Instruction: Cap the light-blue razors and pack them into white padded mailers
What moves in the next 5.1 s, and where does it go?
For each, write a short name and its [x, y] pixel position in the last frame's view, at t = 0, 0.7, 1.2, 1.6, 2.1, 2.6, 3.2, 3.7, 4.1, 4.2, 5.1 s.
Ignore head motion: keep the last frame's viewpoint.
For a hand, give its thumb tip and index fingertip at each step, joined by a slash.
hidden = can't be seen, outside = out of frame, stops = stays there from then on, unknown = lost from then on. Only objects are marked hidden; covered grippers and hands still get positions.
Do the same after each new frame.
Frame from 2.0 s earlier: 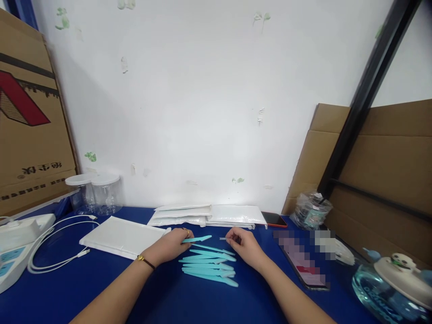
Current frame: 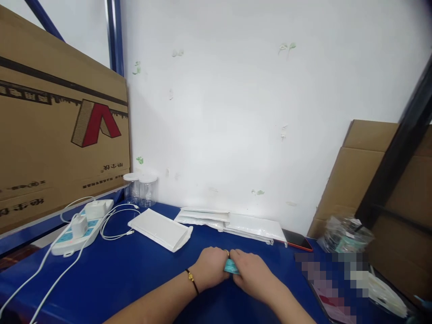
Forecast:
bunch of light-blue razors: [231, 266] [239, 282] [249, 265] [259, 262] [253, 215] hidden hidden hidden hidden hidden hidden
white padded mailer: [161, 229] [161, 229] [163, 232] [168, 238] [213, 230] [221, 224] [206, 246] [219, 244] [270, 210] [268, 214] [257, 223]
left hand: [228, 272]/[225, 266] outside/[234, 319] [152, 254]/[174, 221] [164, 253]/[177, 234] [220, 245]/[219, 221] [226, 239]/[219, 219] [219, 244]/[224, 222] [225, 229]/[230, 227] [194, 215]/[197, 213] [194, 215]/[196, 214] [202, 224]/[205, 228]
right hand: [239, 273]/[230, 261] [230, 295]/[219, 289] [237, 253]/[236, 256] [251, 241]/[250, 258] [248, 200]/[242, 207] [234, 198]/[230, 190] [229, 215]/[224, 216] [232, 228]/[241, 234] [288, 213]/[289, 214] [288, 213]/[289, 214] [223, 206]/[221, 207]

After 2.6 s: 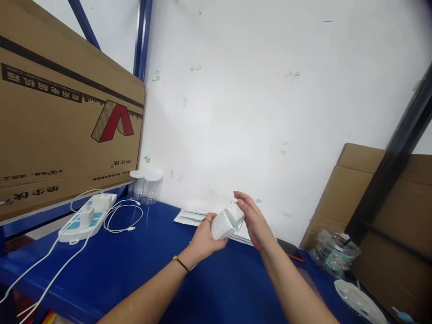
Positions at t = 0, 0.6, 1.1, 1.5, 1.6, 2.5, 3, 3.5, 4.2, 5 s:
white padded mailer: [223, 225] [211, 242] [222, 242] [267, 218] [265, 222] [254, 228] stops
white padded mailer: [194, 213] [194, 213] [194, 213] [194, 213] [194, 213] [197, 207] [207, 236] [222, 234] [210, 214] [162, 228]
bunch of light-blue razors: hidden hidden hidden hidden hidden hidden hidden [243, 268] [224, 264] [217, 266]
left hand: [226, 240]/[221, 221] [221, 243]/[225, 224] [228, 229]/[231, 229] [196, 215]/[198, 214] [196, 216]/[198, 215] [203, 225]/[205, 229] [200, 221]/[195, 214] [217, 213]/[207, 197] [215, 195]/[209, 174] [181, 253]/[195, 221]
right hand: [238, 201]/[233, 195] [232, 216]/[227, 217] [235, 228]/[241, 235] [283, 222]/[284, 223] [283, 222]/[284, 223] [223, 210]/[220, 211] [234, 273]/[228, 253] [231, 286]/[235, 246] [231, 275]/[229, 256] [230, 277]/[223, 261]

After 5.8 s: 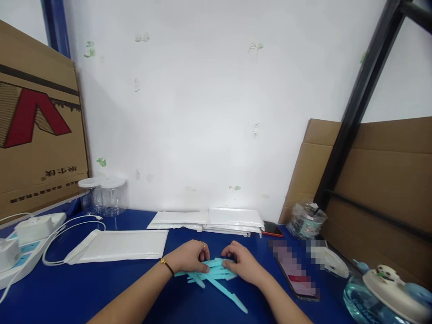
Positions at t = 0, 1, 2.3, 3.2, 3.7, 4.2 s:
light-blue razor: hidden [207, 248] [194, 239] hidden hidden hidden
light-blue razor: hidden hidden [206, 267] [208, 269] [203, 247] [199, 249]
clear razor cap: hidden hidden hidden [227, 269] [226, 250] [227, 249]
left hand: [208, 272]/[209, 263] [206, 248]/[204, 252] [195, 252]/[195, 245] [198, 261]/[198, 255] [192, 247]/[192, 248] [199, 256]/[198, 255]
right hand: [226, 264]/[223, 259] [221, 242]/[223, 248] [226, 255]/[227, 256] [228, 268]/[228, 265] [229, 254]/[231, 256] [230, 275]/[231, 274]

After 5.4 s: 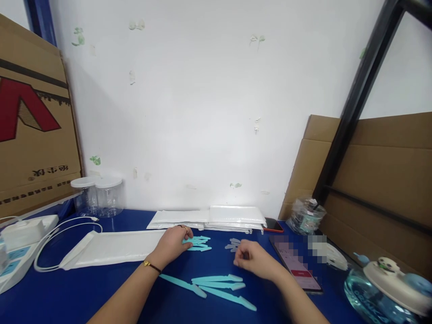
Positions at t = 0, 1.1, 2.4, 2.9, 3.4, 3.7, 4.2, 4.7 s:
light-blue razor: [184, 284] [184, 284] [184, 284] [184, 284] [189, 286] [208, 270] [204, 247] [207, 242]
light-blue razor: [229, 296] [229, 296] [221, 293] [208, 246] [194, 247] hidden hidden hidden
light-blue razor: [217, 279] [190, 244] hidden hidden hidden hidden hidden hidden
clear razor cap: [237, 279] [234, 246] hidden hidden hidden hidden hidden hidden
clear razor cap: [250, 306] [250, 306] [242, 297] [234, 250] hidden hidden hidden hidden
clear razor cap: [200, 293] [200, 293] [200, 293] [200, 293] [200, 293] [222, 268] [245, 239] [240, 238]
left hand: [190, 244]/[191, 240] [188, 240]/[189, 242] [208, 260]/[207, 260] [202, 245]/[198, 254] [181, 291]/[185, 282] [204, 273]/[205, 272] [202, 247]/[200, 253] [209, 243]/[209, 249]
right hand: [236, 263]/[237, 263] [235, 249]/[237, 250] [249, 305]/[247, 296] [239, 255]/[239, 257] [236, 253]/[234, 254] [222, 275]/[221, 277] [246, 240]/[244, 243] [242, 239]/[242, 242]

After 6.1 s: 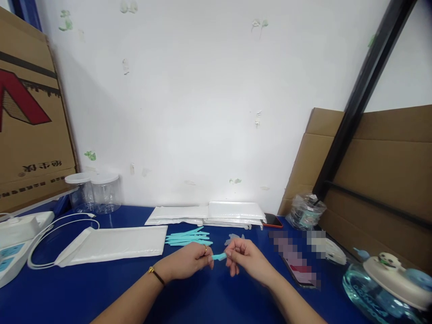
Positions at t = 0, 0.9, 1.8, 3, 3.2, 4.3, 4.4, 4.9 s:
light-blue razor: [212, 258] [209, 294] stops
light-blue razor: hidden [194, 241] [206, 241] [211, 253] [210, 268] [209, 273] stops
light-blue razor: hidden hidden hidden hidden hidden [202, 249] [204, 248] [204, 269]
clear razor cap: [225, 256] [232, 291] stops
clear razor cap: hidden [236, 253] [232, 243] [224, 252] [226, 265] [229, 274] stops
clear razor cap: hidden hidden hidden hidden hidden [224, 245] [222, 246] [223, 263]
left hand: [214, 261]/[212, 273] [194, 239]/[192, 245] [202, 238]/[201, 245] [208, 253]/[209, 258] [203, 261]/[206, 262] [204, 246]/[201, 252] [204, 246]/[202, 253] [203, 253]/[204, 256]
right hand: [226, 253]/[228, 259] [242, 255]/[240, 257] [233, 245]/[233, 248] [226, 252]/[224, 252] [228, 260]/[227, 261] [228, 248]/[226, 244] [226, 250]/[225, 246] [226, 268]/[226, 264]

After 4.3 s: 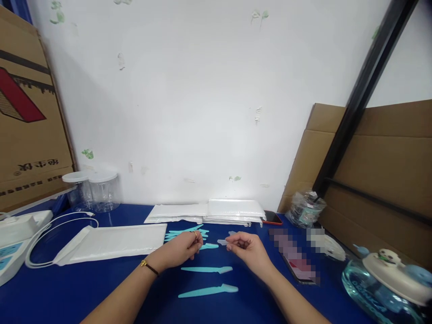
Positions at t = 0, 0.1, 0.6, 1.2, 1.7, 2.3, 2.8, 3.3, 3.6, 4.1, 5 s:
light-blue razor: [201, 247] [203, 246] [203, 267] stops
light-blue razor: hidden hidden hidden [191, 236] [203, 238] [203, 237] [205, 238] [205, 238] [207, 241] [210, 260] [204, 281]
light-blue razor: hidden hidden hidden hidden hidden hidden hidden hidden hidden [189, 233] [201, 235]
clear razor cap: [223, 242] [221, 244] [222, 261] [220, 254] stops
clear razor cap: hidden hidden hidden [233, 239] [227, 237] [228, 235] [228, 239] [226, 236] [224, 238] [222, 257] [220, 260]
left hand: [202, 244]/[200, 250] [202, 244]/[201, 250] [202, 251]/[203, 253] [185, 236]/[188, 239] [202, 237]/[201, 243] [201, 237]/[201, 240] [204, 238]/[204, 240] [204, 238]/[205, 241] [206, 240]/[205, 243] [209, 258]/[210, 259] [199, 235]/[198, 241]
right hand: [227, 246]/[225, 241] [225, 247]/[224, 243] [225, 266]/[225, 261] [238, 246]/[234, 246] [232, 238]/[230, 240] [232, 236]/[230, 234] [233, 233]/[230, 237] [231, 237]/[230, 236] [230, 240]/[229, 238] [226, 258]/[225, 256] [231, 239]/[230, 243]

